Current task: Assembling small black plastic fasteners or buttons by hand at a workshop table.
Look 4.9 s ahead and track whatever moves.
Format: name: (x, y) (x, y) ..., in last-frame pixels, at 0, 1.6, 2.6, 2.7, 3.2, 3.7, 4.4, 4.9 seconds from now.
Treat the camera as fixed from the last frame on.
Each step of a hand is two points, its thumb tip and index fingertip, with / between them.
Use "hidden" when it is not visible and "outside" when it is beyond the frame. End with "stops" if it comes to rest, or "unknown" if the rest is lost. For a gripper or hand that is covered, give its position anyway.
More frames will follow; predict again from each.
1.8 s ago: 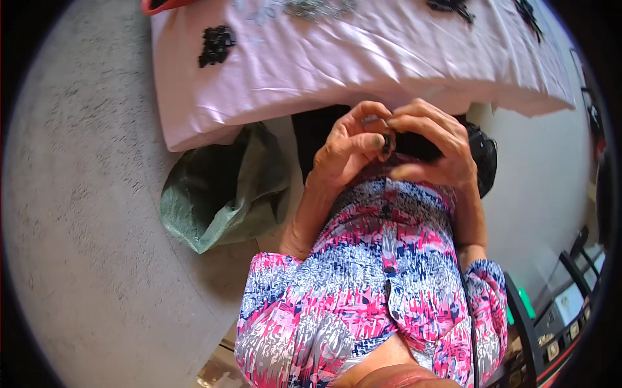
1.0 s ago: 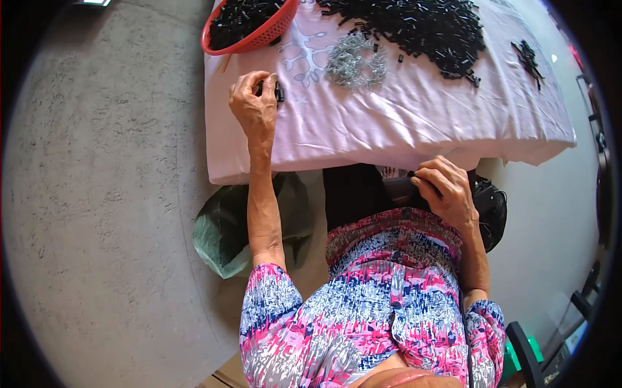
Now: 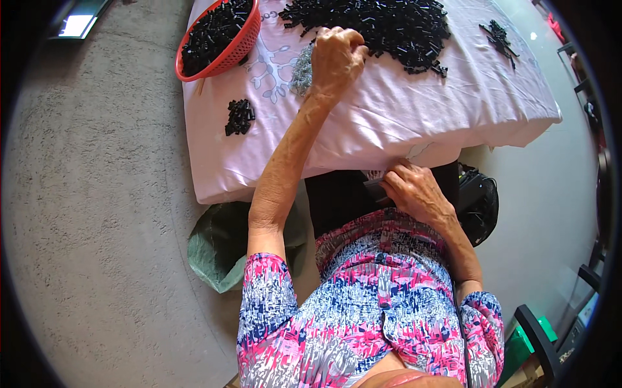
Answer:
black plastic stopper barrel: hidden (323, 113) (332, 102) (331, 99) hidden hidden hidden hidden
left hand: (366, 49)/(362, 43) (329, 118)/(322, 108) (341, 96)/(340, 89) (341, 97)/(339, 89) (348, 92)/(347, 87) (348, 91)/(348, 83) (350, 95)/(348, 87) (347, 93)/(345, 90)
right hand: (386, 189)/(389, 181) (358, 94)/(360, 88) (356, 92)/(352, 86) (358, 91)/(353, 85) (355, 90)/(353, 83) (358, 86)/(355, 78) (358, 90)/(353, 84) (359, 93)/(350, 85)

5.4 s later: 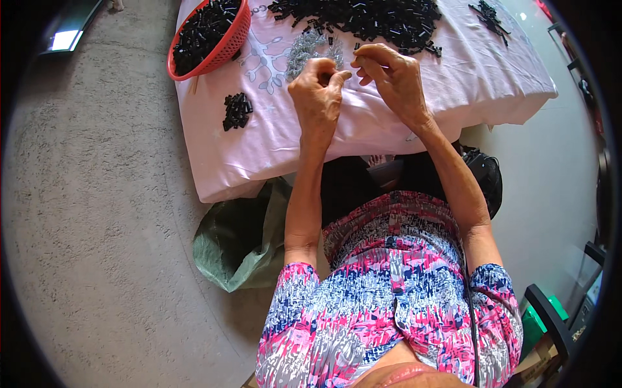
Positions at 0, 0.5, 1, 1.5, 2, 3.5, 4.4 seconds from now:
black plastic stopper barrel: hidden (314, 116) (336, 118) (362, 128) (373, 138) (332, 105) (375, 158)
small metal spring: (353, 60) (354, 64) (361, 93) (369, 129) (377, 136) hidden hidden
left hand: (344, 74)/(337, 72) (314, 118)/(314, 101) (329, 121)/(326, 110) (362, 137)/(350, 118) (372, 149)/(367, 134) (327, 111)/(328, 98) (372, 166)/(366, 150)
right hand: (362, 60)/(356, 54) (359, 66)/(352, 58) (359, 91)/(356, 82) (376, 136)/(373, 125) (387, 140)/(384, 130) (378, 78)/(368, 69) (396, 163)/(393, 154)

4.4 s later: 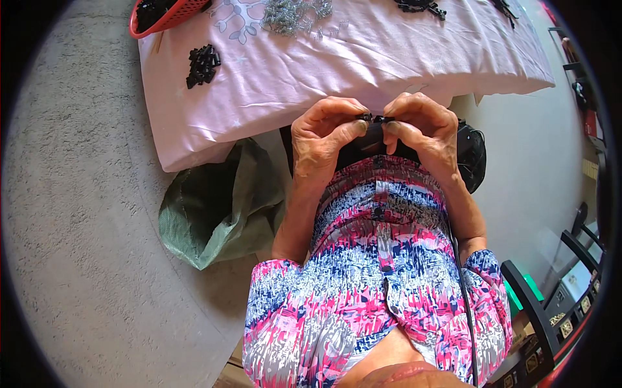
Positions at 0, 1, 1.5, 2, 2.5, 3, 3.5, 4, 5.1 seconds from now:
black plastic stopper barrel: (365, 118) (372, 120) (375, 121) (375, 122) (376, 125) (378, 126) (377, 131) (375, 129) (370, 150)
black plastic stopper plunger: (383, 119) (387, 119) (389, 118) (385, 123) (387, 125) (385, 128) (383, 132) (381, 132) (369, 141)
left hand: (361, 127)/(356, 108) (367, 128)/(362, 109) (367, 130)/(364, 113) (365, 129)/(364, 116) (370, 134)/(368, 116) (371, 135)/(370, 122) (371, 135)/(370, 125) (370, 133)/(371, 120) (365, 147)/(360, 122)
right hand: (389, 126)/(386, 115) (393, 127)/(391, 114) (396, 126)/(392, 114) (389, 130)/(386, 118) (393, 131)/(389, 120) (390, 134)/(387, 123) (392, 139)/(389, 128) (386, 140)/(382, 128) (375, 161)/(370, 133)

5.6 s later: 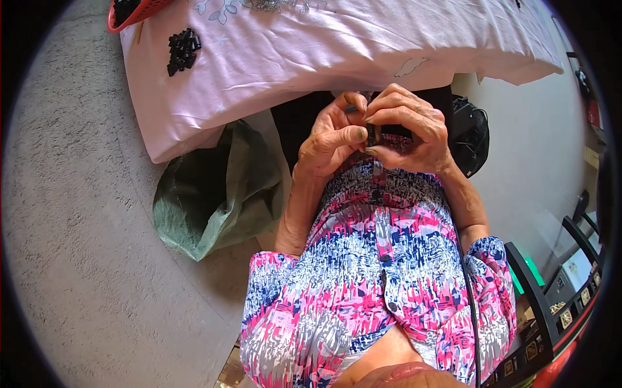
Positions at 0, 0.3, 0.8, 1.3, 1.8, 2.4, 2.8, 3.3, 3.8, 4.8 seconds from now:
black plastic stopper barrel: (370, 136) (370, 132) (197, 52) (184, 38) (172, 26) stops
black plastic stopper barrel: hidden hidden hidden hidden hidden hidden hidden outside (305, 31) (347, 50)
small metal spring: hidden hidden hidden hidden hidden hidden hidden hidden (359, 11) (355, 47)
left hand: (364, 132)/(363, 104) (363, 133)/(366, 106) (199, 58)/(194, 51) (192, 12)/(189, 14) outside outside outside outside (298, 32)/(298, 23) (333, 56)/(337, 44)
right hand: (373, 146)/(374, 120) (376, 139)/(375, 120) (371, 126)/(372, 98) (363, 129)/(364, 114) (364, 130)/(364, 119) (363, 133)/(363, 122) (365, 130)/(366, 122) (371, 132)/(370, 122) (369, 12)/(362, 6) (367, 54)/(361, 41)

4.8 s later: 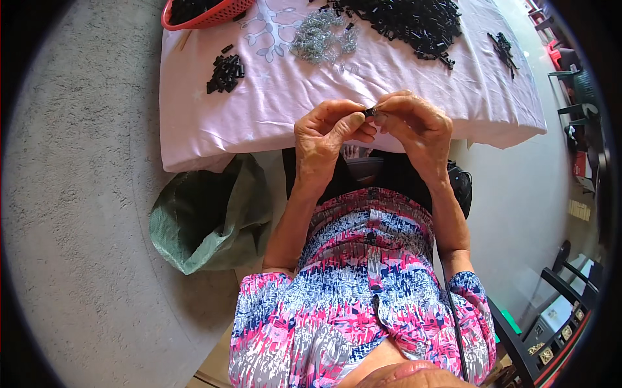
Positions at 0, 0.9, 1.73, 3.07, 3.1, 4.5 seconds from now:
black plastic stopper barrel: (368, 113) (343, 104) (340, 104) (352, 116) (352, 119) (364, 144)
black plastic stopper plunger: hidden (391, 37) (379, 79) (388, 118) (387, 120) (371, 145)
left hand: (357, 116)/(362, 106) (333, 109)/(337, 102) (331, 111)/(335, 100) (342, 121)/(345, 106) (343, 124)/(346, 109) (363, 151)/(364, 137)
right hand: (383, 118)/(381, 108) (398, 40)/(392, 29) (387, 80)/(386, 74) (395, 123)/(390, 113) (392, 125)/(387, 115) (381, 153)/(379, 143)

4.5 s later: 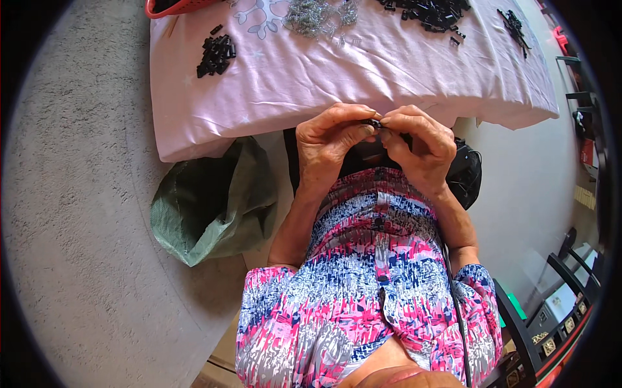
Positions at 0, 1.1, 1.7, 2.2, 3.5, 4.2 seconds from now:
black plastic stopper barrel: (370, 123) (376, 136) (380, 153) (382, 156) (201, 40) hidden
black plastic stopper plunger: (378, 124) (375, 128) (379, 143) (381, 147) hidden hidden
left hand: (369, 131)/(370, 115) (368, 133)/(374, 112) (372, 146)/(375, 114) (373, 150)/(378, 117) (217, 28)/(213, 27) outside
right hand: (389, 133)/(387, 122) (381, 147)/(390, 125) (374, 169)/(379, 135) (374, 167)/(381, 139) (377, 144)/(379, 135) (368, 152)/(369, 142)

